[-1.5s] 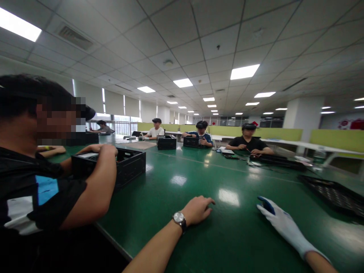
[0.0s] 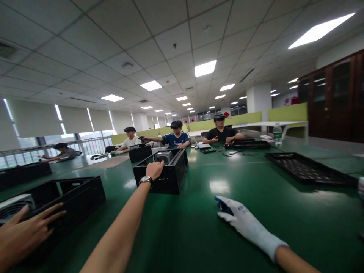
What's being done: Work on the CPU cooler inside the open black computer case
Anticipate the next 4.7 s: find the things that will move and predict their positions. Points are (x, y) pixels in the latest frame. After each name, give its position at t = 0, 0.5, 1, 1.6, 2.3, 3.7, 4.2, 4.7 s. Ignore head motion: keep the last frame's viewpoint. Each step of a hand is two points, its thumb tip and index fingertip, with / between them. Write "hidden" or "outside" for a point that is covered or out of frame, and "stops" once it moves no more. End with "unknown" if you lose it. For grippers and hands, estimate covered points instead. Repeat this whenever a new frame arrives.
open black computer case: (163, 171) outside (155, 262) (155, 262) (155, 262) (155, 262) (155, 262) (131, 262)
black CPU cooler fan: hidden hidden (147, 226) (139, 244) (152, 237) (104, 224) outside (85, 264)
small CPU chip: (220, 206) (241, 211) (238, 192) (182, 224) (215, 227) hidden hidden hidden
left hand: (167, 168)/(163, 166) (156, 246)/(165, 232) (143, 241)/(170, 232) (151, 240)/(160, 251) (165, 246)/(180, 221) (92, 262)/(126, 201) outside/(139, 255) outside
right hand: (221, 212)/(218, 197) (244, 220)/(240, 206) (238, 203)/(226, 177) (181, 244)/(176, 200) (218, 257)/(204, 195) (161, 220)/(148, 219) unknown

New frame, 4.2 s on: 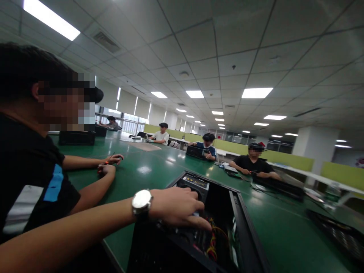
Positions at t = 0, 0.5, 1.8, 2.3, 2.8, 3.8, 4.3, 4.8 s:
open black computer case: (196, 231) (182, 222) (125, 166) stops
open black computer case: (195, 152) (195, 152) (209, 185) (228, 259) (204, 240) (204, 240) (212, 242) (197, 232)
black CPU cooler fan: (185, 218) (170, 204) hidden hidden hidden hidden hidden hidden
dark CPU cooler fan with red label: hidden hidden hidden (202, 236) (194, 228) (191, 209) (189, 224) (189, 224)
left hand: (208, 235)/(199, 218) (177, 241)/(163, 224) (214, 184)/(203, 182) (226, 264)/(221, 249) (182, 225)/(213, 227) (174, 221)/(209, 208) outside/(205, 264) (193, 265)/(195, 234)

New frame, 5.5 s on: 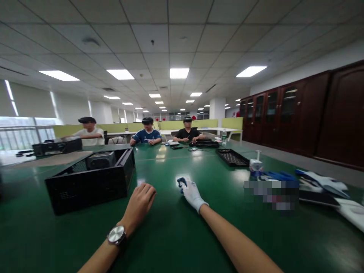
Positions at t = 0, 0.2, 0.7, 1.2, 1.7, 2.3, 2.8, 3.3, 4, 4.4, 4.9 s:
small CPU chip: (181, 187) (184, 188) (177, 195) (177, 195) (177, 193) (161, 201) (161, 201) (161, 203) (161, 205) (165, 204) (167, 202)
left hand: (153, 193)/(154, 194) (155, 199)/(154, 205) (151, 200)/(152, 202) (151, 198)/(148, 207) (145, 202)/(153, 195) (159, 203)/(164, 196) (160, 203)/(165, 196) (159, 202)/(163, 195) (158, 202)/(161, 195) (155, 200)/(159, 195) (157, 203)/(162, 196)
right hand: (180, 182)/(179, 179) (182, 191)/(180, 188) (181, 196)/(175, 192) (180, 196)/(176, 193) (181, 197)/(175, 194) (164, 203)/(163, 199) (164, 204)/(163, 201) (162, 205)/(162, 204) (161, 208)/(163, 206) (163, 205)/(165, 203) (166, 203)/(167, 201)

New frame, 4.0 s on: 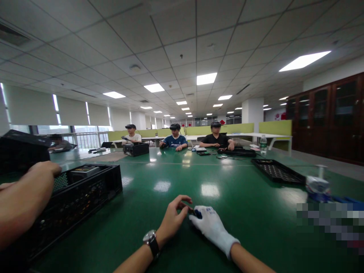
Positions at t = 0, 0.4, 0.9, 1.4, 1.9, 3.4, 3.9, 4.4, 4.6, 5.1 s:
small CPU chip: (191, 212) (194, 212) (197, 211) (199, 208) (198, 210) (197, 209) (196, 208) (195, 209) (196, 209) (199, 207)
left hand: (189, 208)/(191, 202) (185, 205)/(189, 202) (187, 209)/(192, 203) (189, 212)/(194, 206) (188, 214)/(194, 207) (191, 220)/(197, 213) (189, 217)/(195, 210) stops
right hand: (191, 215)/(193, 214) (193, 213)/(194, 211) (195, 211)/(196, 209) (199, 211)/(196, 209) (197, 216)/(200, 213) (197, 217)/(195, 201) (197, 216)/(196, 200) (197, 217)/(195, 201) (198, 216)/(196, 201) (200, 213)/(197, 199)

